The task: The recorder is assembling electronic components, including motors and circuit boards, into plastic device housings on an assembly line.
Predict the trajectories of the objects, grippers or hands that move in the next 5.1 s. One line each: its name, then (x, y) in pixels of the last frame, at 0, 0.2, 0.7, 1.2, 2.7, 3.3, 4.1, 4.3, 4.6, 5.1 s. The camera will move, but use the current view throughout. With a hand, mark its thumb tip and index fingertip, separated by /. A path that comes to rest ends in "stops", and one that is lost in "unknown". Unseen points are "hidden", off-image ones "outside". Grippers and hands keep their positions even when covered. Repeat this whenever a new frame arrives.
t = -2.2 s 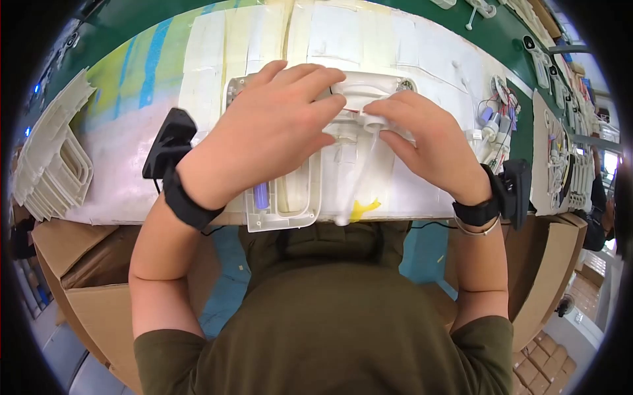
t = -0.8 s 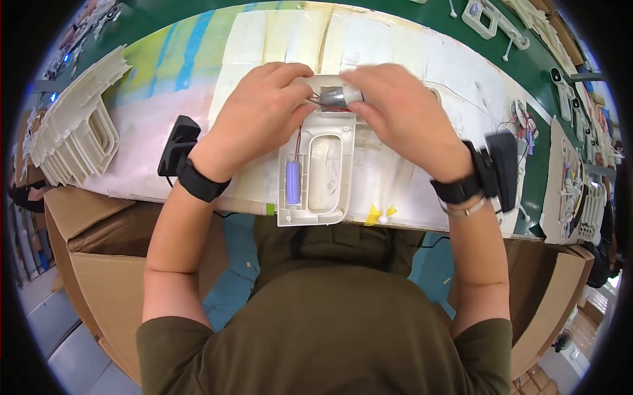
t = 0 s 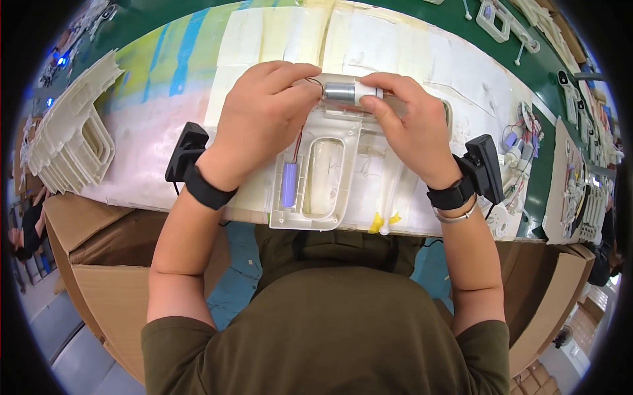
white plastic water-gun housing: (326, 128) (328, 130) (334, 141) (352, 104) outside outside outside outside outside outside
wired motor, circuit board and battery assembly: (341, 92) (337, 98) (358, 99) (354, 79) outside outside outside outside outside outside
white plastic water-gun housing: hidden hidden hidden hidden hidden hidden (202, 107) (227, 92) stops
left hand: (303, 98)/(310, 88) (309, 118)/(316, 109) (345, 115)/(357, 75) (352, 141)/(341, 75) (142, 9)/(126, 13) unknown
right hand: (364, 100)/(365, 83) (361, 105)/(361, 87) (373, 132)/(382, 128) (385, 109)/(388, 95) (383, 108)/(388, 97) (379, 102)/(381, 93) (359, 120)/(364, 115) (363, 134)/(365, 123) (362, 144)/(363, 131) (358, 144)/(357, 127)

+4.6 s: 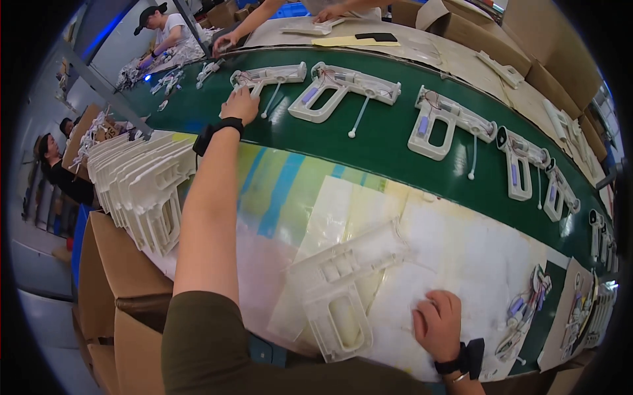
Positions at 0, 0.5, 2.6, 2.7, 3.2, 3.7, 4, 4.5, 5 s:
white plastic water-gun housing: (263, 79) (264, 86) (321, 106) stops
wired motor, circuit board and battery assembly: (262, 75) (264, 79) (321, 96) stops
white plastic water-gun housing: (341, 278) (341, 278) (341, 278) (356, 248) (431, 331) stops
wired motor, circuit board and battery assembly: hidden hidden (511, 307) (511, 307) (511, 307) (511, 302) (549, 352) outside (417, 394)
left hand: (252, 96)/(242, 88) (240, 79)/(240, 73) (303, 165)/(323, 126) (298, 238)/(321, 190) (387, 280)/(414, 241) (524, 278)/(523, 254) (550, 333)/(568, 309) (562, 368)/(588, 327) outside/(427, 390)
right hand: (417, 314)/(421, 308) (415, 315)/(418, 305) (391, 296)/(398, 291) (403, 314)/(411, 310) (537, 277)/(539, 274) (535, 281)/(544, 270) (532, 286)/(543, 275) (478, 379)/(501, 326) outside

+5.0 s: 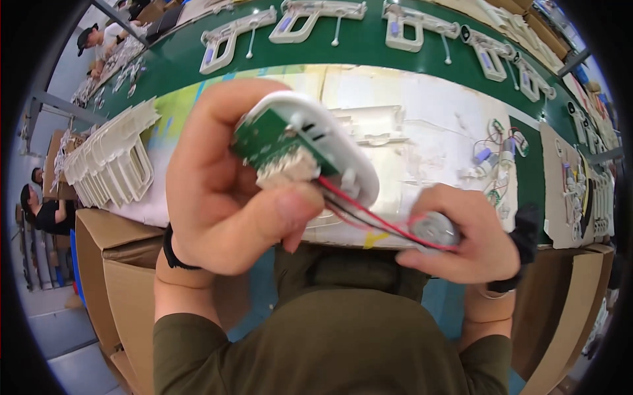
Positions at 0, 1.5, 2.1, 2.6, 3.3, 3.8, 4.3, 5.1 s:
wired motor, circuit board and battery assembly: (366, 202) (327, 132) (330, 133) (333, 135) (297, 144) stops
left hand: (308, 163)/(291, 81) (283, 133)/(275, 110) (285, 146)/(278, 120) (276, 166)/(271, 136) (287, 176)/(282, 152) (300, 188)/(294, 190) (299, 189)/(293, 187) (304, 191)/(307, 167)
right hand: (399, 264)/(411, 224) (339, 149)/(350, 136) (334, 147)/(347, 138) (335, 145)/(347, 135) (307, 158)/(302, 148) (315, 156)/(313, 155) (320, 156)/(315, 156) (322, 156)/(318, 157)

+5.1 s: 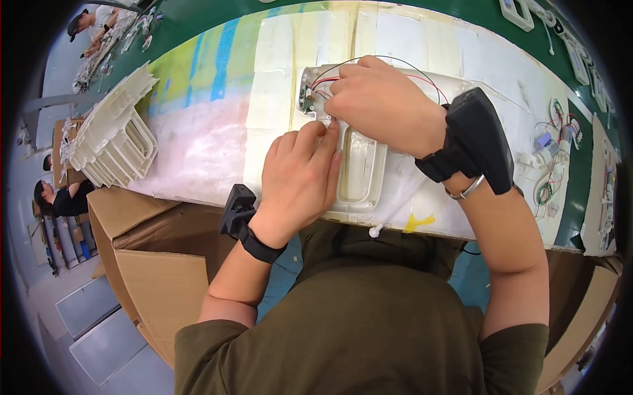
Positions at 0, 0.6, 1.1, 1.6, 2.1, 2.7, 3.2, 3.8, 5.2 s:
white plastic water-gun housing: (361, 150) (361, 150) (361, 150) (361, 150) (379, 115) (370, 116) (372, 118) (375, 121) (371, 146)
wired motor, circuit board and battery assembly: (324, 102) (382, 87) (414, 103) (408, 88) (379, 89) (376, 92) (377, 94) (378, 88) (438, 97)
left hand: (333, 156)/(337, 127) (389, 156)/(407, 116) (419, 130)/(417, 115) (438, 117)/(422, 114) (353, 120)/(345, 59) (357, 126)/(350, 66) (355, 125)/(352, 67) (359, 118)/(356, 60) (418, 100)/(418, 93)
right hand: (356, 112)/(350, 113) (472, 149)/(479, 124) (436, 157)/(430, 130) (459, 117)/(475, 98) (465, 89)/(475, 89) (463, 101)/(478, 98) (464, 98)/(481, 103) (470, 94)/(485, 102) (472, 110)/(462, 95)

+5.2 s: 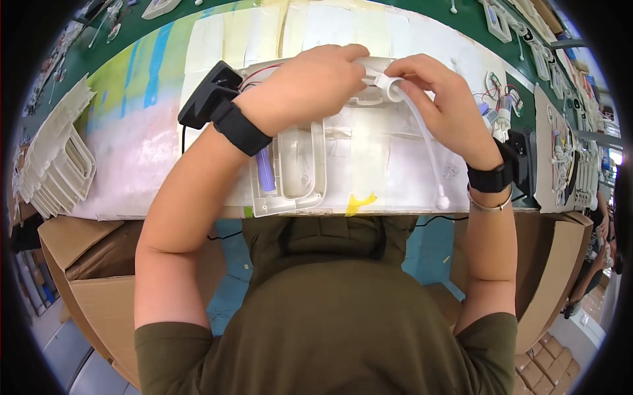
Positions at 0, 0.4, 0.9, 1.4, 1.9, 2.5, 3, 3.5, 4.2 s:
white plastic water-gun housing: (302, 133) (308, 134) (300, 111) (306, 111) (306, 114) (315, 129) (309, 121) (271, 76) (146, 54)
wired motor, circuit board and battery assembly: (368, 79) (369, 80) (301, 83) (314, 74) (310, 85) (337, 85) (330, 80) (277, 46) (139, 39)
left hand: (349, 84)/(349, 78) (343, 82)/(344, 81) (269, 87)/(277, 60) (287, 102)/(285, 103) (290, 92)/(281, 60) (320, 99)/(329, 62) (320, 94)/(330, 59) (273, 140)/(244, 85) (152, 108)/(126, 84)
right hand: (404, 87)/(392, 73) (381, 114)/(372, 93) (326, 92)/(312, 67) (338, 79)/(334, 57) (352, 94)/(360, 80) (358, 112)/(359, 103) (349, 112)/(354, 106) (323, 89)/(321, 62) outside

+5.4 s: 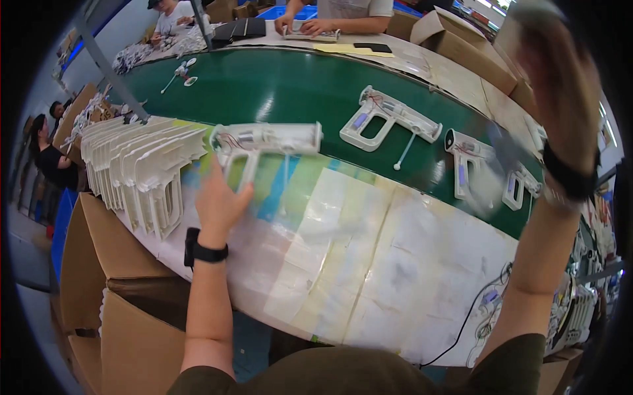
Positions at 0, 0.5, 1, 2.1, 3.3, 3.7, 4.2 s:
white plastic water-gun housing: (255, 148) (301, 85) (307, 102) stops
wired motor, circuit board and battery assembly: (253, 136) (300, 78) (309, 94) (309, 94) hidden hidden hidden
wired motor, circuit board and battery assembly: (504, 148) (478, 326) (456, 329) (436, 289) (341, 319) (345, 268) (340, 226)
white plastic water-gun housing: hidden (196, 184) (163, 180) (337, 280) stops
left hand: (249, 187)/(215, 158) (275, 92)/(251, 75) (172, 155)/(174, 136) (464, 258)/(455, 264) (232, 315)/(265, 269) (268, 225)/(292, 224) (293, 214)/(292, 196)
right hand: (550, 27)/(531, 10) (481, 357)/(504, 332) (458, 350)/(487, 331) (400, 305)/(406, 286) (367, 383)/(350, 350) (377, 312)/(365, 272) (350, 233)/(358, 215)

